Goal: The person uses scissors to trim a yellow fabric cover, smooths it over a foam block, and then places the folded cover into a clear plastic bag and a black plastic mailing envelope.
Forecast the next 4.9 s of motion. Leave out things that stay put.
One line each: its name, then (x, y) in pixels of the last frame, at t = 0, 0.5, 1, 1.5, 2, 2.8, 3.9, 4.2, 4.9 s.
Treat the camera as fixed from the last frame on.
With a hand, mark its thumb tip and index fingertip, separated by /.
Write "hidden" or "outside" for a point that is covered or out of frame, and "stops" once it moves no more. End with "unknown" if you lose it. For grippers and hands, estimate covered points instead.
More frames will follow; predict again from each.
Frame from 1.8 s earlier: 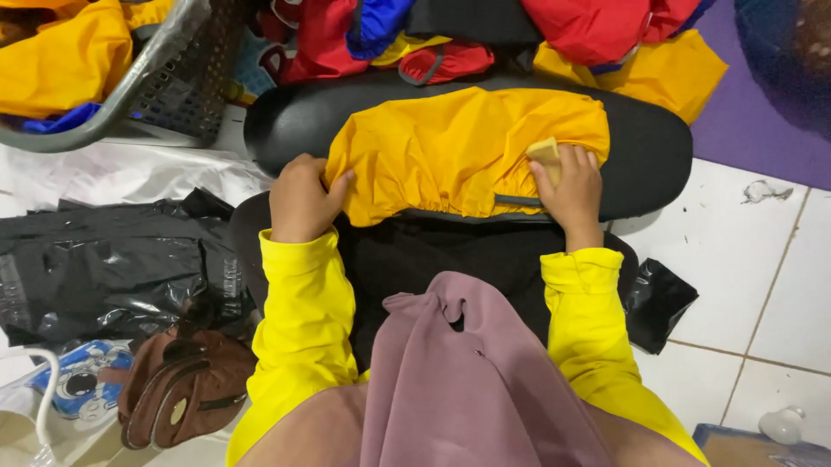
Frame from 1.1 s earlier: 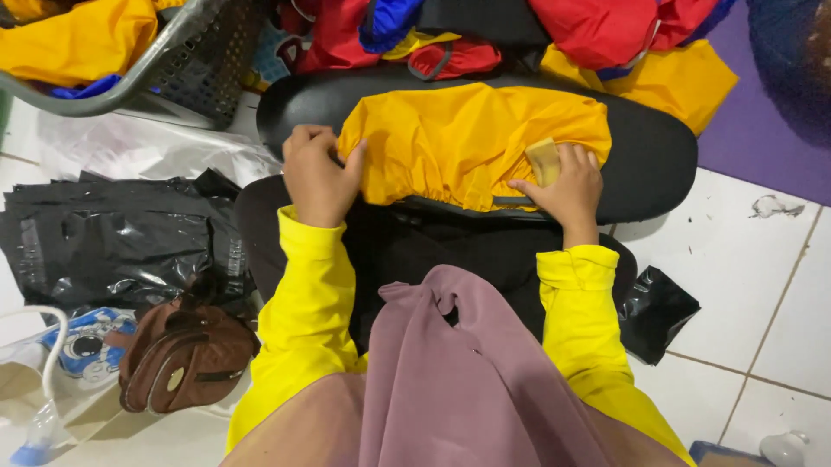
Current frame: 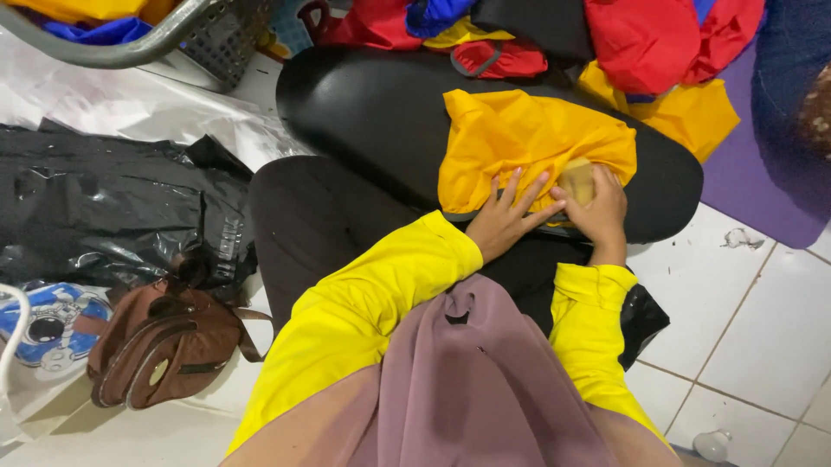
yellow fabric cover with grey trim: (532, 145) (555, 146) (544, 160) (544, 159) (543, 160) (530, 144) (557, 176) (557, 161) (554, 144)
pale yellow foam block: (578, 180) (447, 113) (447, 147) (574, 177) (629, 206) (570, 181) (669, 213) (609, 210) (510, 155)
left hand: (539, 215)/(566, 200) (543, 215)/(536, 213) (542, 221)/(564, 204) (541, 243)/(555, 201) (538, 232)/(549, 199) (534, 228)/(549, 215) (505, 222)/(511, 196) (482, 181)/(473, 151) (495, 163)/(491, 126)
right hand: (554, 194)/(582, 181) (448, 112)/(467, 108) (451, 154)/(458, 143) (570, 173)/(588, 178) (632, 199)/(644, 210) (553, 179)/(571, 176) (673, 211)/(701, 211) (600, 206)/(629, 199) (519, 167)/(525, 156)

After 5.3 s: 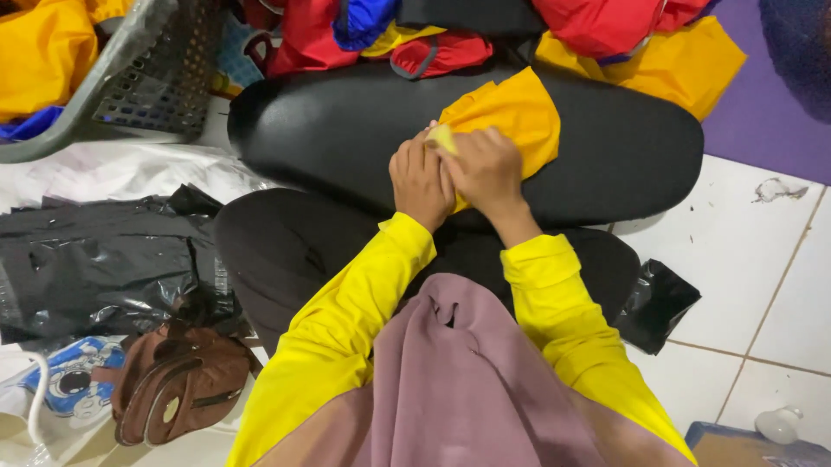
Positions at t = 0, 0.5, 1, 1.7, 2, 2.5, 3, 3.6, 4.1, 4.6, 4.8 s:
yellow fabric cover with grey trim: (504, 125) (500, 133) (493, 103) (519, 169) (538, 166) (508, 173) (498, 167) (481, 160) (469, 151) (471, 141) (478, 144)
pale yellow foam block: (441, 137) (462, 168) (620, 110) (585, 124) (488, 152) (584, 134) (608, 137) (550, 168) (522, 159) (462, 161) (555, 97)
left hand: (448, 159)/(439, 131) (442, 149)/(426, 109) (459, 155)/(469, 144) (500, 197)/(494, 204) (497, 188)/(500, 189) (487, 236)/(484, 174) (489, 199)/(496, 190) (435, 173)/(452, 179) (471, 179)/(477, 156) (477, 170)/(437, 123) (495, 193)/(453, 127)
right hand: (435, 155)/(452, 143) (460, 176)/(476, 172) (634, 101)/(623, 118) (579, 127)/(598, 139) (486, 163)/(504, 164) (588, 133)/(608, 120) (595, 149)/(621, 100) (520, 181)/(520, 171) (499, 161)/(514, 167) (469, 174)/(455, 143) (541, 110)/(573, 86)

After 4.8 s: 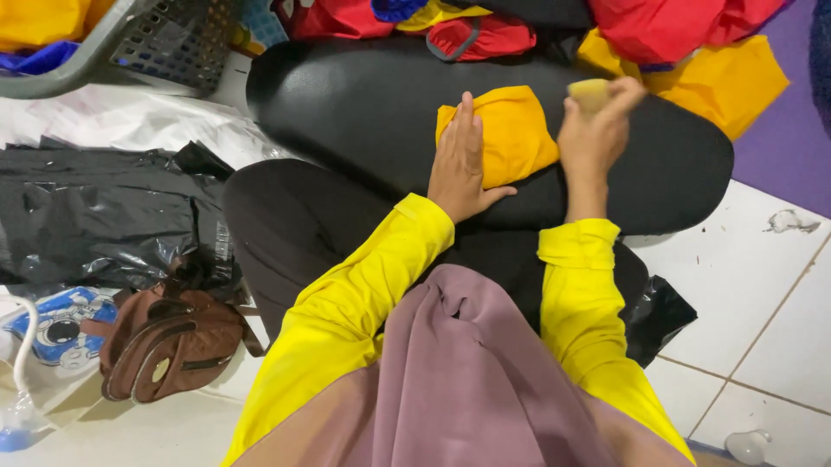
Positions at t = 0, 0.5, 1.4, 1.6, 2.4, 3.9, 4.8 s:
yellow fabric cover with grey trim: (504, 136) (498, 134) (497, 127) (489, 131) (497, 125) (486, 127) (485, 130)
pale yellow foam block: (588, 95) (569, 95) (505, 143) (515, 103) (587, 148) stops
left hand: (513, 189)/(481, 115) (509, 190)/(489, 111) (479, 151)/(481, 161) (478, 145)/(479, 156) (478, 140)/(483, 143) (201, 135)/(155, 141) (124, 139)/(117, 130)
right hand: (573, 107)/(612, 86) (573, 89)/(577, 87) (512, 164)/(516, 157) (523, 115)/(521, 112) (604, 133)/(607, 141) (501, 135)/(527, 129) (499, 138)/(525, 130)

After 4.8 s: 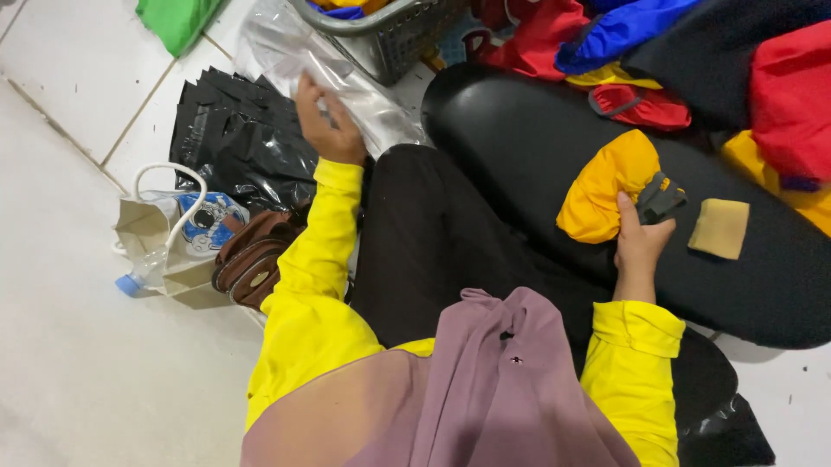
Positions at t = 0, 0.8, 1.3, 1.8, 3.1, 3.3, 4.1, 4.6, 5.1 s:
yellow fabric cover with grey trim: (613, 188) (609, 188) (607, 188) (645, 192) (754, 194) (802, 208) (615, 236) (704, 201) (720, 197)
clear plastic bag: (340, 91) (315, 121) (385, 90) (493, 118) (560, 136) (585, 148) (562, 218) (580, 224) (580, 250)
left hand: (332, 96)/(331, 89) (319, 116)/(328, 99) (455, 131)/(424, 82) (533, 187)/(546, 179) (628, 176)/(655, 146) (639, 168)/(671, 160) (603, 186)/(592, 200) (567, 269)/(590, 254) (562, 280)/(562, 281)
right hand: (625, 198)/(654, 200) (616, 199)/(635, 197) (612, 199)/(631, 201) (653, 193)/(677, 204) (738, 209)/(793, 223) (807, 226)/outside (622, 249)/(645, 214) (707, 205)/(746, 192) (732, 204)/(763, 193)

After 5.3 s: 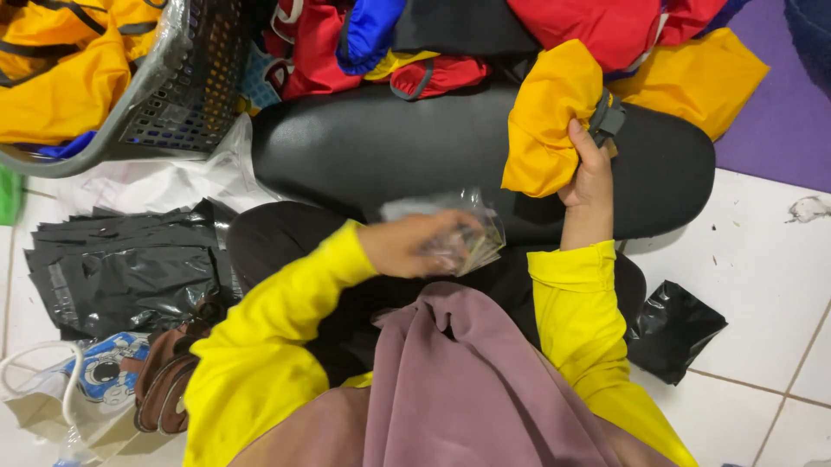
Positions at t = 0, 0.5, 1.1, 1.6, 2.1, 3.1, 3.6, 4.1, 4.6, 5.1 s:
yellow fabric cover with grey trim: (556, 119) (582, 110) (565, 110) (524, 165) (494, 174) (481, 193) (462, 206) (461, 160) (464, 172) (460, 154)
clear plastic bag: (448, 231) (434, 166) (358, 129) (367, 146) (355, 149) (393, 151) (391, 150) (413, 132) (418, 129) (430, 142)
left hand: (451, 267)/(477, 227) (468, 121)/(485, 61) (438, 155)/(427, 110) (445, 158)/(442, 120) (432, 153)/(431, 118) (474, 186)/(480, 146) (477, 191)/(491, 155) (477, 194)/(477, 152) (443, 197)/(439, 195) (469, 213)/(454, 215)
right hand: (575, 122)/(573, 106) (604, 118)/(586, 100) (581, 116)/(590, 97) (534, 153)/(555, 116) (495, 166)/(525, 129) (475, 188)/(502, 146) (480, 195)/(474, 163) (473, 170)/(487, 145) (487, 195)/(488, 161) (481, 173)/(495, 167)

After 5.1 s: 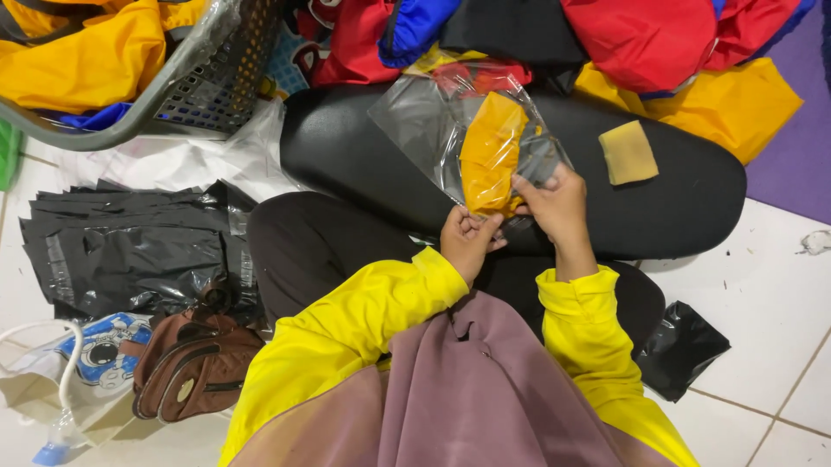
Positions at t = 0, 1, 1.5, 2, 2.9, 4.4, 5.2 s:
yellow fabric cover with grey trim: (496, 156) (518, 167) (517, 152) (495, 125) (505, 134) (486, 170) (488, 167)
clear plastic bag: (467, 140) (506, 148) (510, 159) (500, 162) (514, 185) (487, 176) (491, 164)
left hand: (499, 215)/(482, 216) (502, 245)/(497, 243) (501, 263)/(496, 260) (500, 274)/(493, 270) (484, 200)/(490, 200) (440, 195)/(433, 189) (437, 153)/(413, 139)
right hand: (516, 177)/(529, 173) (521, 244)/(498, 221) (515, 224)/(494, 194) (479, 203)/(468, 169) (560, 214)/(558, 194) (560, 208)/(551, 212) (547, 163)/(544, 173)

